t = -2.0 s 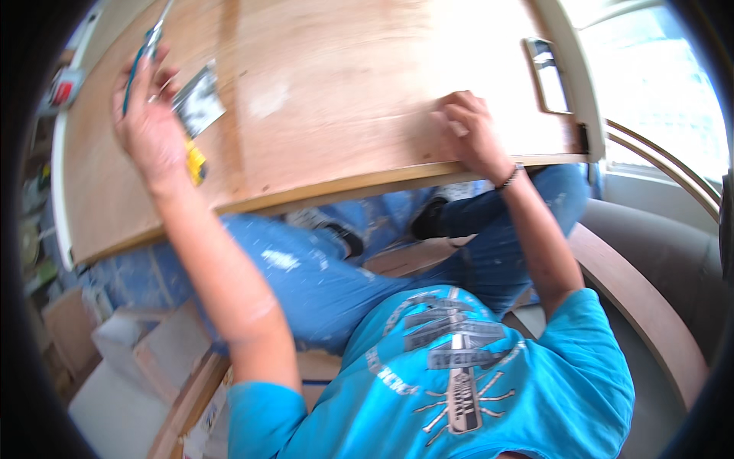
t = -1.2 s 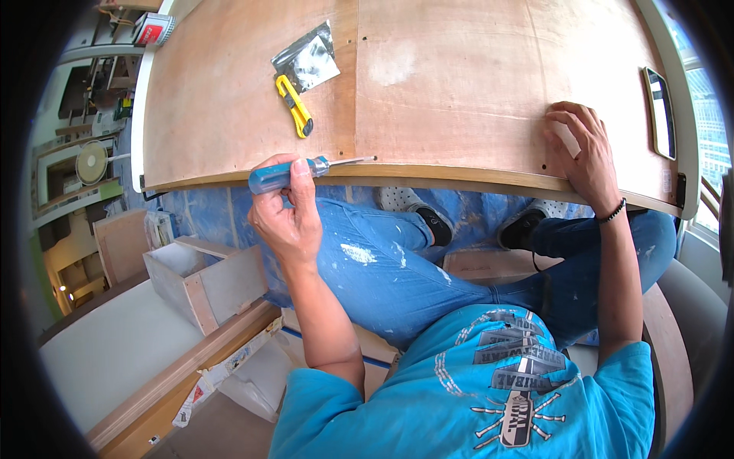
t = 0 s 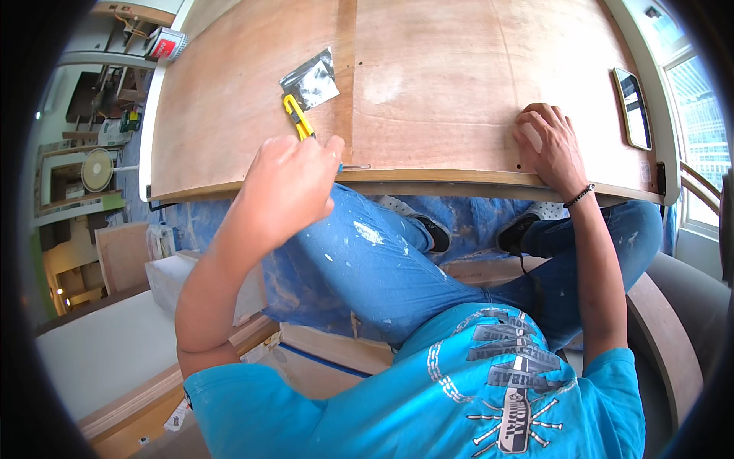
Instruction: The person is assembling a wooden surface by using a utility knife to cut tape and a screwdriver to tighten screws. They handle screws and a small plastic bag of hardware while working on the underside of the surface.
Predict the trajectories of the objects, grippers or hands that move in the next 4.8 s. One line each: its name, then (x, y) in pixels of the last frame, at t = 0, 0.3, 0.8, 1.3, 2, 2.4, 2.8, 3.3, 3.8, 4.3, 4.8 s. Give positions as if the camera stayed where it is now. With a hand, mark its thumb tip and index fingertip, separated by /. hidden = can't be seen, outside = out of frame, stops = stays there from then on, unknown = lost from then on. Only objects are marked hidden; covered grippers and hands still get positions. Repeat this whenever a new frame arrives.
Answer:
blue-handled screwdriver: (341, 169) (336, 170) (326, 167) (328, 169) (342, 165) (344, 156) (342, 155) (340, 153) hidden hidden hidden
left hand: (323, 177)/(321, 163) (334, 174)/(316, 169) (331, 172)/(312, 165) (324, 188)/(322, 155) (334, 170)/(317, 158) (345, 165)/(321, 144) (344, 156)/(321, 152) (342, 168)/(318, 148) (349, 166)/(313, 144) (343, 163)/(317, 139) (341, 159)/(319, 140)
right hand: (521, 134)/(524, 122) (517, 135)/(521, 121) (506, 134)/(509, 120) (332, 181)/(330, 167) (339, 179)/(331, 158) (344, 168)/(335, 152) (343, 170)/(337, 153) (337, 172)/(328, 152) (342, 176)/(334, 152) (351, 170)/(341, 152) (343, 165)/(332, 144)

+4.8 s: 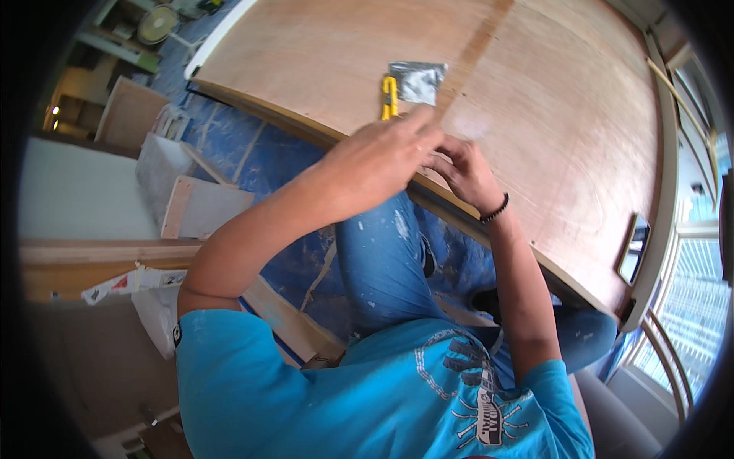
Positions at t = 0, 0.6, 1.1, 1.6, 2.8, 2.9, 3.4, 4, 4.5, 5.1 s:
blue-handled screwdriver: hidden (410, 144) (400, 147) (391, 149) (400, 149) (400, 148) (417, 143) (412, 135) (402, 150) (406, 159)
left hand: (439, 158)/(430, 134) (418, 147)/(392, 131) (400, 152)/(371, 132) (394, 153)/(366, 133) (403, 155)/(397, 136) (411, 152)/(401, 132) (435, 151)/(418, 126) (418, 128)/(398, 108) (405, 139)/(387, 128) (405, 157)/(385, 151)
right hand: (419, 161)/(419, 140) (405, 166)/(407, 133) (398, 163)/(404, 132) (394, 169)/(397, 140) (395, 169)/(400, 134) (396, 169)/(399, 133) (411, 164)/(410, 136) (429, 167)/(426, 163) (469, 152)/(463, 150) (484, 164)/(479, 161)

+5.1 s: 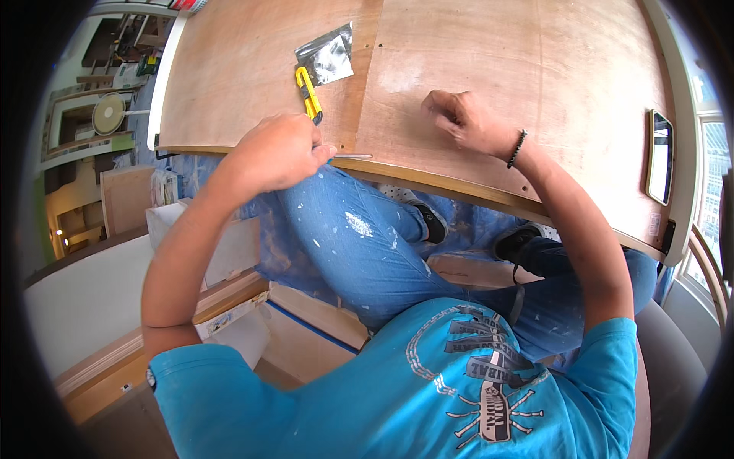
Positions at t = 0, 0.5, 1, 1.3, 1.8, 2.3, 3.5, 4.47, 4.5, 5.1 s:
blue-handled screwdriver: (334, 155) (316, 152) (361, 151) (332, 154) (327, 154) (340, 153) (331, 159) (316, 172) (315, 173) (318, 127)
small dark screw: hidden (427, 102) (422, 104) (414, 101) (412, 100) (410, 102) (408, 103) (407, 106) (406, 106) (411, 101)
left hand: (327, 156)/(310, 156) (316, 156)/(314, 153) (342, 159)/(342, 150) (335, 157)/(335, 152) (322, 161)/(326, 150) (322, 166)/(326, 151) (327, 168)/(324, 151) (325, 178)/(314, 185) (328, 176)/(319, 181) (316, 125)/(318, 135)
right hand: (433, 115)/(428, 112) (432, 107)/(425, 108) (426, 109)/(417, 105) (419, 109)/(412, 106) (417, 106)/(408, 101) (416, 110)/(408, 106) (411, 110)/(403, 105) (411, 115)/(403, 109) (410, 114)/(402, 108) (417, 109)/(407, 105)

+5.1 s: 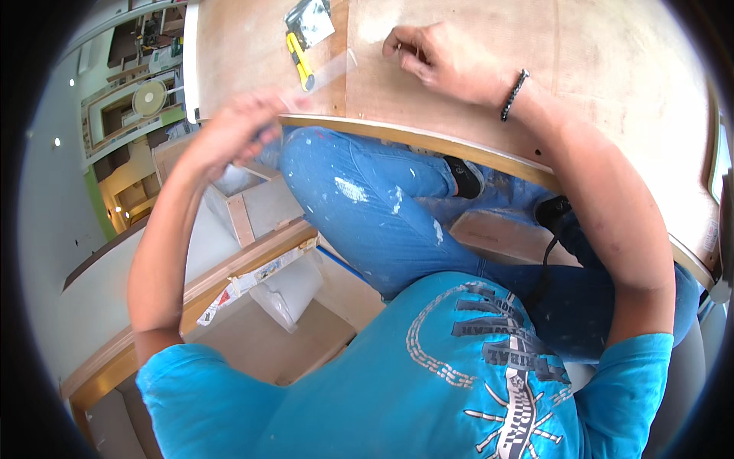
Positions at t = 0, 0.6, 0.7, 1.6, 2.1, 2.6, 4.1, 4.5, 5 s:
blue-handled screwdriver: (292, 98) (292, 136) (290, 136) (344, 117) (334, 58) (326, 9) (401, 30) stops
yellow utility knife: (299, 61) (299, 61) (299, 61) (299, 61) (299, 61) (299, 61) (312, 117) (324, 111) (314, 125)
small dark screw: (398, 47) (409, 45) (410, 43) (409, 47) (407, 46) (411, 33) stops
left hand: (285, 98)/(297, 104) (299, 146)/(305, 131) (301, 145)/(306, 130) (324, 140)/(325, 135) (328, 130)/(337, 123) (333, 31)/(333, 12) (319, 128)/(328, 113) (325, 117)/(337, 108) (331, 113)/(330, 128)
right hand: (404, 56)/(397, 52) (417, 53)/(406, 50) (418, 53)/(408, 50) (418, 58)/(406, 52) (414, 51)/(400, 46) (415, 36)/(404, 34) (420, 44)/(410, 44) (417, 46)/(408, 45) (415, 46)/(406, 44)

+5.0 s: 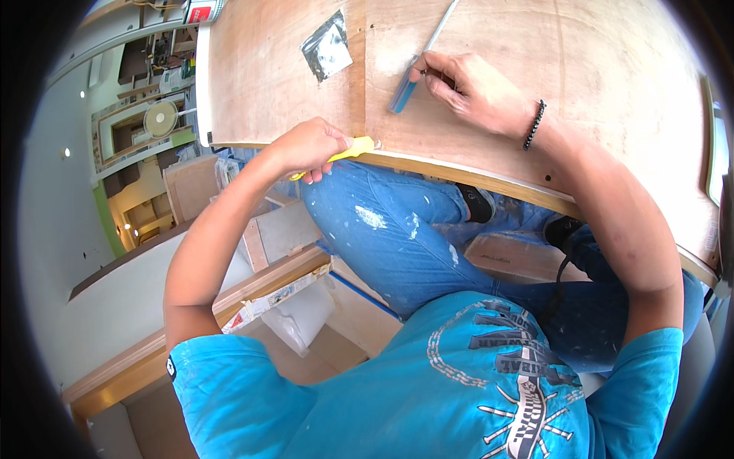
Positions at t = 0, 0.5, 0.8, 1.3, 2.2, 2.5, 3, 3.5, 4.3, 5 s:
blue-handled screwdriver: (417, 65) (417, 65) (417, 65) (417, 65) (417, 65) (417, 65) (316, 46) (268, 73) (395, 44) (422, 49)
yellow utility knife: (336, 156) (353, 140) (366, 117) (354, 117) (315, 96) (320, 104) stops
shiny metal scraper sheet: (329, 53) (329, 53) (329, 53) (329, 53) (329, 53) (329, 53) (329, 53) (329, 53) (329, 53) (314, 43)
small dark screw: (423, 72) (423, 73) (423, 73) (422, 72) (426, 70) (442, 73) hidden hidden hidden hidden
left hand: (350, 144)/(348, 158) (349, 148)/(363, 137) (359, 132)/(373, 130) (343, 132)/(361, 129) (319, 98)/(316, 95) (365, 81)/(356, 73) (348, 34)/(344, 34) (298, 44)/(295, 41) (393, 39)/(378, 28) (315, 53)/(304, 41)
right hand: (429, 81)/(421, 78) (428, 83)/(420, 78) (427, 82)/(421, 78) (427, 80)/(419, 77) (431, 80)/(420, 73) (443, 81)/(439, 73) (413, 119)/(413, 112) (397, 142)/(391, 141) (408, 126)/(403, 120) (424, 87)/(428, 80)

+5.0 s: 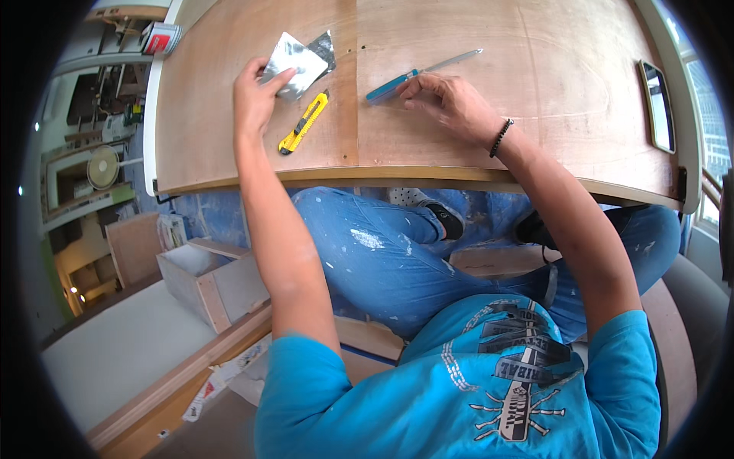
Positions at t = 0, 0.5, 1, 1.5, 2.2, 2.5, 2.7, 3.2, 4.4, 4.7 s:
shiny metal scraper sheet: (294, 65) (361, 144) (351, 138) (365, 142) (353, 144) (334, 137) (314, 124) (343, 133) stops
left hand: (296, 74)/(283, 63) (346, 143)/(349, 134) (348, 151)/(339, 127) (345, 149)/(352, 133) (340, 147)/(350, 131) (335, 134)/(325, 110) (306, 130)/(306, 114) (346, 138)/(345, 128) (352, 151)/(337, 145) (351, 148)/(329, 140)
right hand: (410, 105)/(411, 99) (408, 93)/(403, 86) (408, 95)/(406, 89) (409, 93)/(407, 88) (401, 97)/(401, 92) (403, 96)/(402, 89) (408, 94)/(406, 87) (411, 88)/(410, 85) (407, 90)/(406, 86) (404, 86)/(404, 83)

